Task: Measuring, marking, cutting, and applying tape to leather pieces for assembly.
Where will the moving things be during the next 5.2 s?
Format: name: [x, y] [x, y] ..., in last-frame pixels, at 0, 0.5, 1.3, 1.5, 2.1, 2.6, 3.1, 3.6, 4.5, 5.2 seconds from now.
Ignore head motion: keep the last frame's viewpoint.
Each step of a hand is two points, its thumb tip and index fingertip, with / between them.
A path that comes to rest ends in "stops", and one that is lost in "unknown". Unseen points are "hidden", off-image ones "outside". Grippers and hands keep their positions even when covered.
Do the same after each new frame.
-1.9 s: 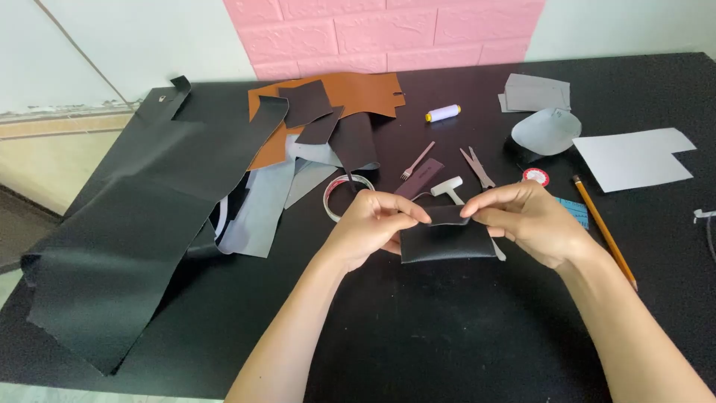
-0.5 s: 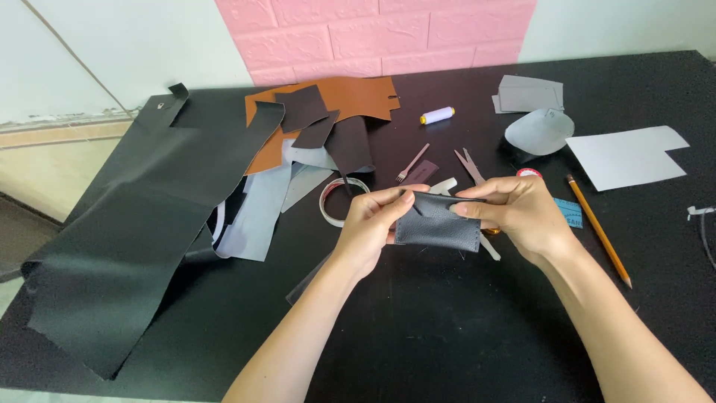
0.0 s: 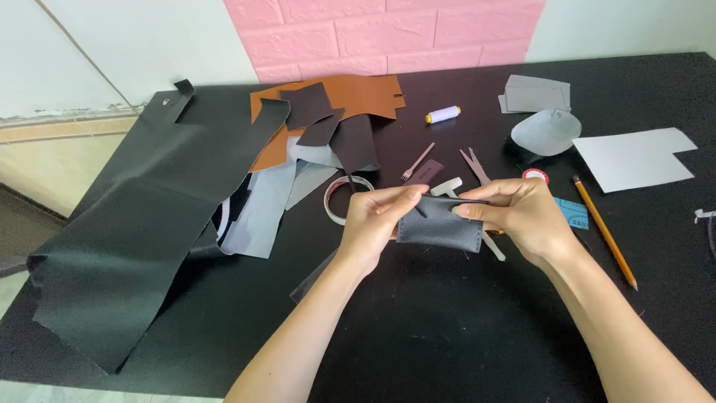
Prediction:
black leather pouch with grey flap: [441, 225] [444, 222] [432, 217] [425, 221] [422, 232] [410, 276] [410, 276] [410, 276] [410, 276] [395, 279]
orange pencil: [605, 232] [605, 232] [605, 232] [605, 232] [605, 232] [605, 232] [596, 223] [466, 242] [461, 230] [454, 245]
translucent purple ruler: [360, 233] [360, 233] [360, 233] [360, 233] [360, 233] [360, 233] [368, 235] [363, 237] [419, 344] [423, 368]
left hand: [423, 194]/[420, 180] [432, 202]/[432, 184] [397, 182]/[407, 194] [395, 178]/[398, 188] [403, 184]/[391, 220] [428, 205]/[400, 234] [392, 221]/[371, 201] [379, 215]/[381, 204] [414, 307]/[417, 257] [431, 375]/[413, 271]
right hand: [461, 214]/[461, 197] [462, 213]/[461, 194] [468, 188]/[455, 202] [465, 195]/[449, 205] [462, 206]/[451, 229] [511, 245]/[499, 238] [608, 244]/[626, 254] [450, 283]/[480, 253] [451, 245]/[480, 243] [464, 252]/[458, 241]

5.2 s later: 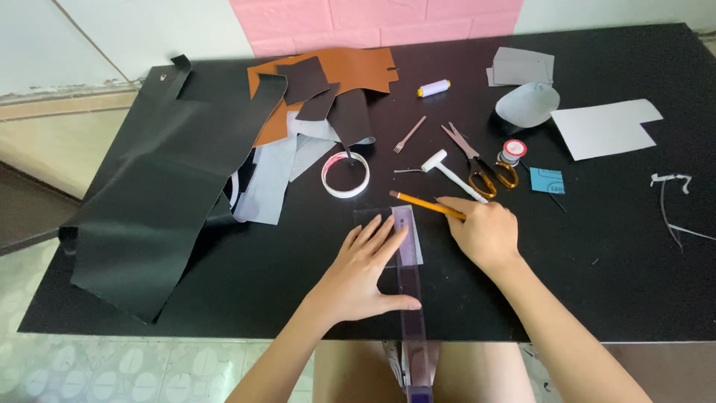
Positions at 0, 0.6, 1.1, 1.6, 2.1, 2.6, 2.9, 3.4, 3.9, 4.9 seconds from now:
black leather pouch with grey flap: [389, 236] [369, 226] [366, 225] [365, 218] stops
orange pencil: [441, 209] [457, 200] [457, 233] [463, 230] [473, 220] [441, 219] [445, 216] [444, 216] [477, 217] [467, 204]
translucent purple ruler: [412, 306] [390, 303] [388, 301] [390, 314] [393, 321] [388, 315] stops
left hand: [418, 312]/[405, 231] [396, 298]/[378, 224] [395, 301]/[385, 229] [394, 300]/[386, 232] [394, 291]/[389, 244] [389, 279]/[387, 226] [389, 284]/[388, 228] [387, 291]/[387, 233] [388, 292]/[388, 233] [390, 283]/[388, 227]
right hand: [449, 215]/[445, 206] [479, 209]/[470, 194] [469, 230]/[465, 216] [467, 217]/[462, 201] [443, 189]/[412, 217] [395, 192]/[388, 203] [404, 188]/[389, 203] [404, 187]/[390, 202] [426, 174]/[418, 190] [406, 197]/[414, 207]

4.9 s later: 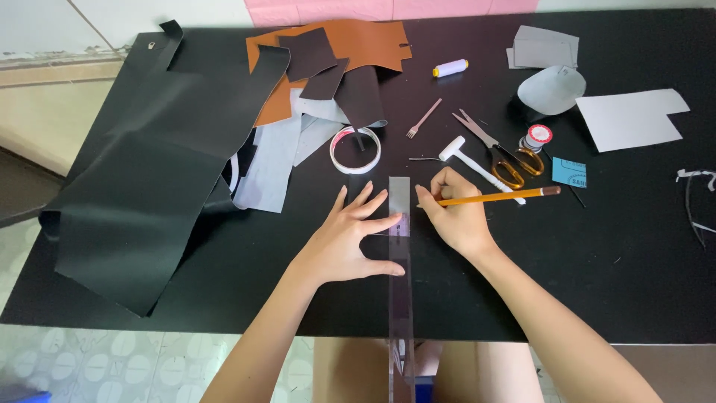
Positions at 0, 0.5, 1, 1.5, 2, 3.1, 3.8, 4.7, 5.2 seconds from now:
orange pencil: [490, 197] [492, 195] [491, 195] [488, 195] [477, 196] stops
right hand: [421, 187]/[431, 198] [421, 187]/[428, 194] [421, 187]/[428, 195] [418, 190]/[431, 206] [414, 197]/[426, 214] stops

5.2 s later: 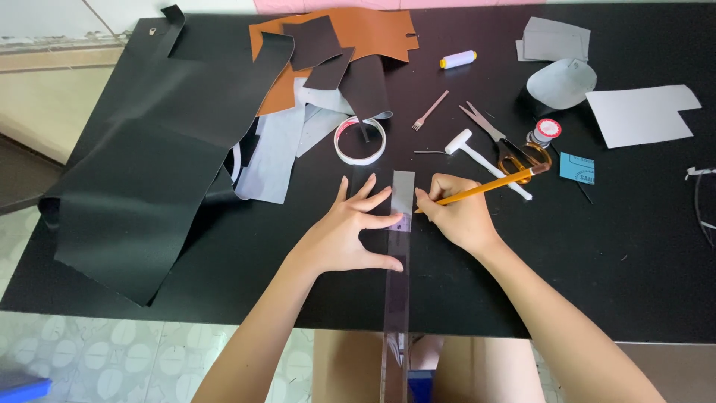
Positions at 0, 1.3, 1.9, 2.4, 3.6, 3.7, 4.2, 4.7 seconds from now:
orange pencil: [482, 189] [478, 192] [464, 190] [506, 181] [506, 175] stops
translucent purple ruler: [397, 310] [396, 310] [397, 309] [400, 299] [407, 282] [409, 282] [407, 280] [412, 272]
left hand: [401, 273]/[403, 219] [401, 272]/[403, 220] [401, 272]/[403, 220] [403, 251]/[402, 203] [428, 245]/[422, 183] [427, 248]/[425, 187] [409, 234]/[390, 179] [412, 220]/[395, 176]
right hand: [420, 192]/[431, 209] [414, 198]/[427, 214] [416, 199]/[425, 216] [437, 164]/[443, 184] [435, 161]/[442, 180] [435, 160]/[443, 179] [441, 154]/[445, 174] [435, 157]/[441, 178]

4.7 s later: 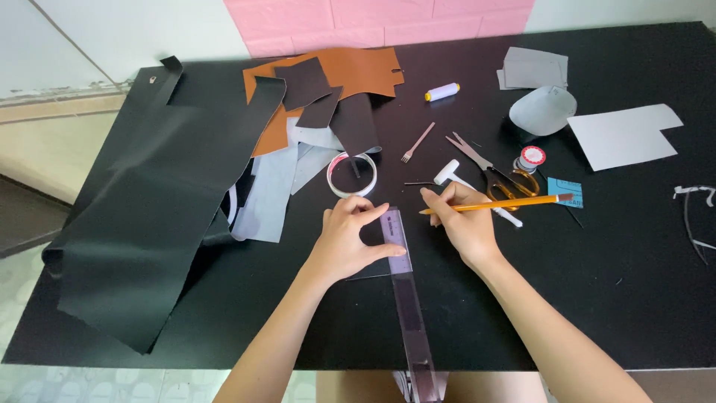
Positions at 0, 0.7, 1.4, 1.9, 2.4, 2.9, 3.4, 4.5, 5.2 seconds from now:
black leather pouch with grey flap: [374, 244] [374, 244] [374, 244] [374, 244] [374, 244] [374, 244] [379, 256] [372, 264] [372, 264]
orange pencil: [497, 205] [472, 200] [463, 194] [457, 195] [461, 195] [468, 256] [444, 307] [448, 205] [445, 207]
translucent purple ruler: [408, 306] [405, 303] [405, 302] [405, 302] [406, 305] [392, 313] [396, 306] [434, 313] [431, 315]
left hand: [405, 253]/[387, 209] [402, 254]/[387, 210] [401, 255]/[387, 210] [403, 257]/[387, 210] [402, 256]/[386, 210] [395, 263]/[386, 213] [372, 233]/[363, 199] [420, 276]/[381, 224] [419, 280]/[380, 225]
right hand: [424, 191]/[430, 210] [410, 188]/[418, 207] [406, 200]/[416, 215] [403, 204]/[413, 220] [403, 201]/[412, 215] [418, 204]/[402, 214] [414, 255]/[410, 244] [394, 203]/[406, 222] [392, 205]/[404, 224]

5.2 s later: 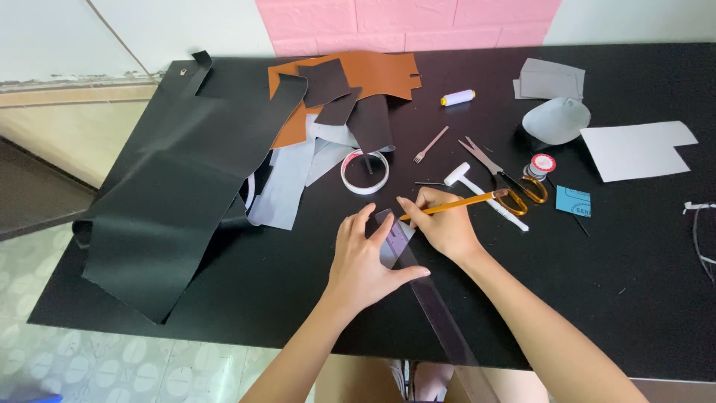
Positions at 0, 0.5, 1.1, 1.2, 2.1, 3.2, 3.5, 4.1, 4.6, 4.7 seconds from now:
black leather pouch with grey flap: [388, 236] [388, 236] [374, 267] [382, 278] [395, 261] [391, 267] stops
orange pencil: [454, 205] [458, 237] [451, 293] [449, 283] [436, 282] [466, 241] [449, 246] [446, 246] [449, 242] [451, 241]
translucent purple ruler: [434, 307] [359, 300] [346, 265] [356, 275] [389, 279] [391, 298] stops
left hand: [424, 272]/[390, 218] [373, 267]/[374, 218] [375, 237]/[366, 194] [394, 244]/[389, 198] [382, 267]/[362, 229] [388, 289]/[366, 233] [389, 289]/[366, 233] [391, 291]/[366, 234] [394, 295]/[365, 233] [396, 294]/[366, 233]
right hand: [403, 201]/[413, 219] [408, 201]/[399, 217] [402, 267]/[406, 267] [404, 261]/[404, 257] [407, 257]/[395, 241] [390, 238]/[408, 262] [390, 254]/[417, 276] stops

